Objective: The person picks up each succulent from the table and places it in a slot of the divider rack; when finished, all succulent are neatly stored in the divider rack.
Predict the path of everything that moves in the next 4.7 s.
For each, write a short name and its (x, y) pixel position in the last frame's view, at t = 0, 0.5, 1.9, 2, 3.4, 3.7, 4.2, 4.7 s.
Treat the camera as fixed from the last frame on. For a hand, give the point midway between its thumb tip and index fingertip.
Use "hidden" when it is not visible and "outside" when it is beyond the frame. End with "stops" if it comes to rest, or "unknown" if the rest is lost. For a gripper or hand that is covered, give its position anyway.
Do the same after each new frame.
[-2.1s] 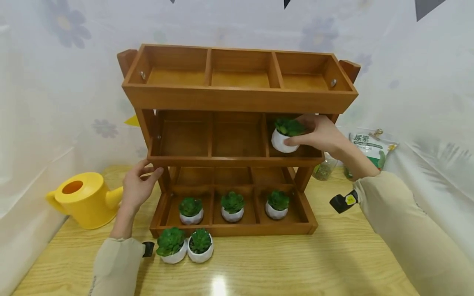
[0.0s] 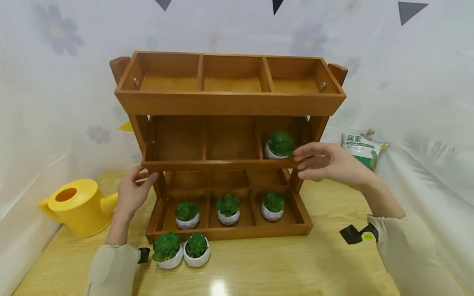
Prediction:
small spiky succulent in white pot: (196, 250) (196, 250) (197, 249) (197, 251) (198, 260) (198, 261) (198, 262) (202, 237)

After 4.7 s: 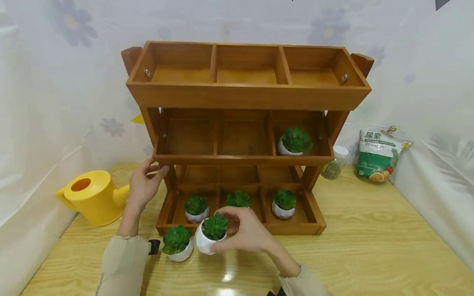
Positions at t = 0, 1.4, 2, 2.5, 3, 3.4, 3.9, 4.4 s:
small spiky succulent in white pot: (212, 234) (237, 143) (235, 136) (232, 130) (234, 140) stops
right hand: (215, 230) (239, 141) (238, 132) (234, 124) (235, 138) (242, 140) (250, 150) (230, 191)

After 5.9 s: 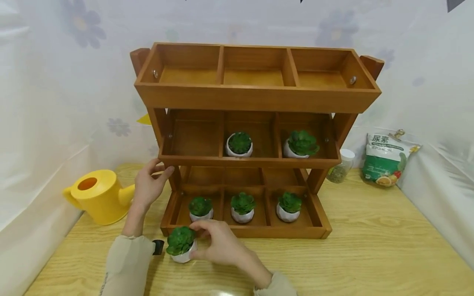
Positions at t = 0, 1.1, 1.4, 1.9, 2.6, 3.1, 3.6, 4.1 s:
leafy succulent in white pot: (181, 244) (185, 247) (184, 247) (182, 251) (183, 255) (185, 255) (185, 249) (198, 217)
right hand: (191, 242) (191, 250) (186, 244) (188, 247) (185, 257) (188, 257) (189, 249) (200, 218)

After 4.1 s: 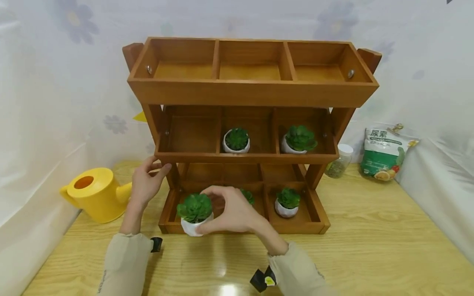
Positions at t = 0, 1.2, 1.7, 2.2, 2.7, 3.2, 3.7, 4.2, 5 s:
leafy succulent in white pot: (196, 215) (182, 142) (180, 133) (178, 130) (178, 136) stops
left hand: (169, 159) (169, 160) (168, 159) (169, 158) (168, 159) (169, 159) (168, 159) (169, 160) (185, 180)
right hand: (198, 215) (185, 143) (183, 131) (180, 130) (184, 135) (192, 138) (199, 174) (231, 200) (254, 189)

